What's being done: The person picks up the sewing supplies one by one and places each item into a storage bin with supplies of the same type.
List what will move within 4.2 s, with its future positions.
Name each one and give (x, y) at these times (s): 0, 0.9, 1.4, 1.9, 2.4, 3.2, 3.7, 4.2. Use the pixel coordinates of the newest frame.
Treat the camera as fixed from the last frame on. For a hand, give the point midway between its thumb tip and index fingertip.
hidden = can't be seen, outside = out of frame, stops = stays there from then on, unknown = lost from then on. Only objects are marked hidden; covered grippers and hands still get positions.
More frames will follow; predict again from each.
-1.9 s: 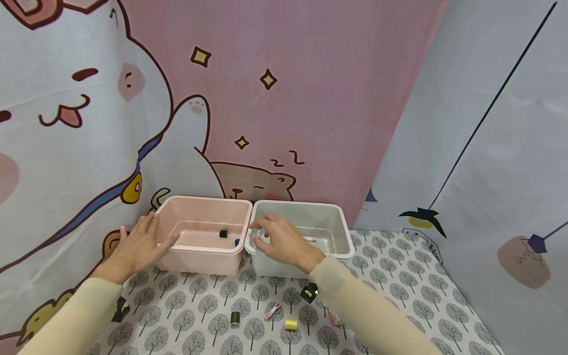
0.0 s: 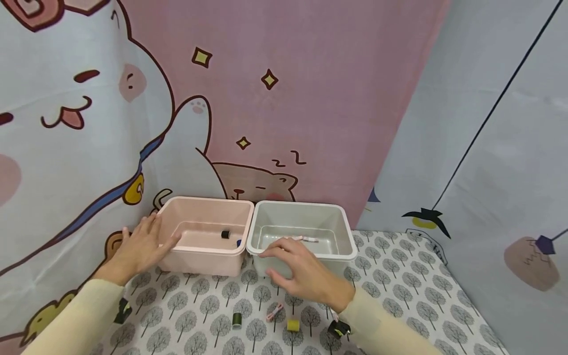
right hand: (269, 266) (289, 287) (299, 297) (309, 305) (324, 312) (335, 318) stops

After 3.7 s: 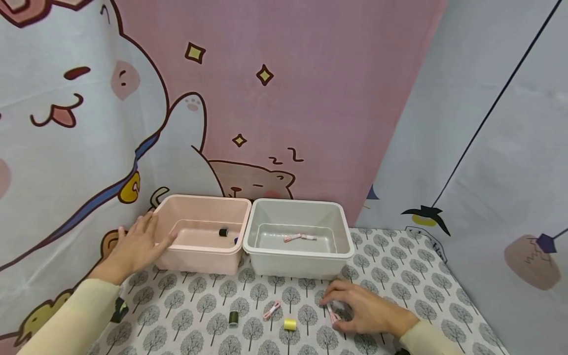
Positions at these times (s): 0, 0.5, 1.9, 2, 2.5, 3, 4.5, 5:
pink and white sewing clip: (332, 314) (332, 314) (324, 301) (324, 298) (318, 280) (312, 259) (283, 216) (280, 211)
right hand: (332, 318) (332, 318) (323, 300) (322, 297) (318, 279) (311, 259) (283, 216) (281, 212)

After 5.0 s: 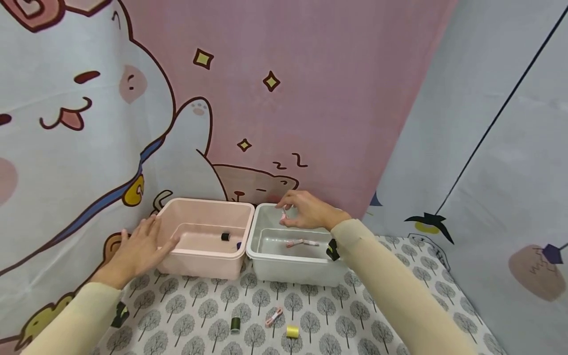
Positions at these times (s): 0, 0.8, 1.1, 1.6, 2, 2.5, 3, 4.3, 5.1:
pink and white sewing clip: (284, 216) (280, 248) stops
right hand: (285, 216) (284, 216) (288, 219) (294, 227) (300, 236) (304, 250) (305, 270) (296, 318) (294, 334)

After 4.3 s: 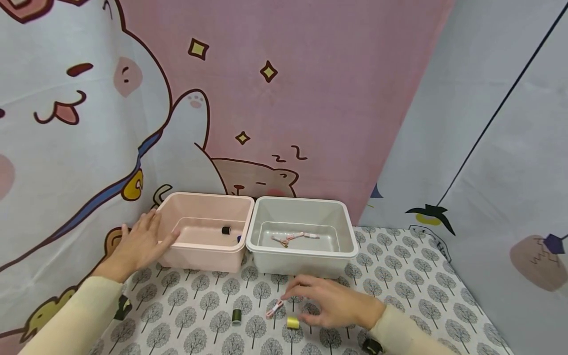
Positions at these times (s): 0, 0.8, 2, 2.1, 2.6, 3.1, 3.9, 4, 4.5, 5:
yellow thread spool: (293, 322) (292, 321) (291, 314) (291, 312) (290, 308) (286, 301) (268, 278) (265, 275) (256, 259) (239, 239)
right hand: (296, 310) (294, 326) (294, 318) (294, 317) (292, 313) (289, 305) (271, 281) (269, 278) (260, 261) (245, 239)

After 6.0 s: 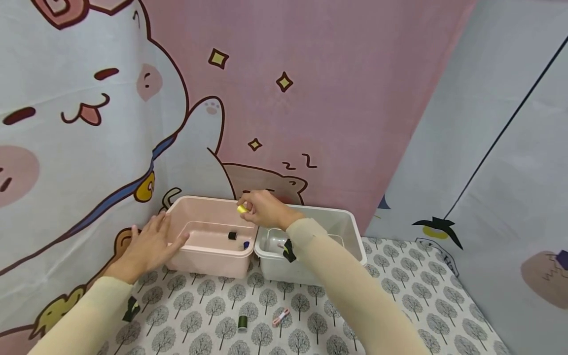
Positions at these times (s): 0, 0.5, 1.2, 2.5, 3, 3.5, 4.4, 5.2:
yellow thread spool: (241, 209) (234, 247) stops
right hand: (245, 212) (247, 207) (258, 220) (271, 274) (272, 300) (278, 315) (289, 318) (290, 317)

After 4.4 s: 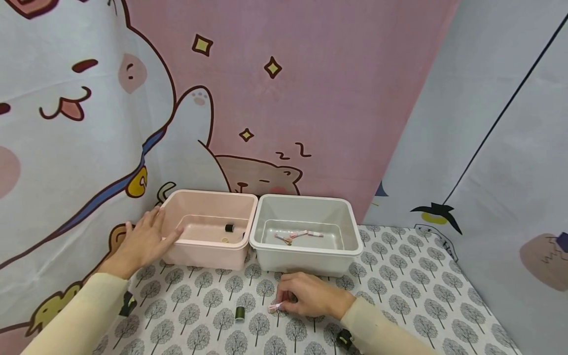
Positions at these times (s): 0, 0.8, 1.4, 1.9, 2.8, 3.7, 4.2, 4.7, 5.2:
pink and white sewing clip with colorful decoration: (277, 307) (276, 306) (277, 302) (280, 295) (282, 281) (283, 258) (291, 241) (293, 225) (289, 212)
right hand: (285, 309) (286, 308) (288, 305) (290, 298) (294, 284) (295, 261) (302, 243) (304, 229) (299, 215)

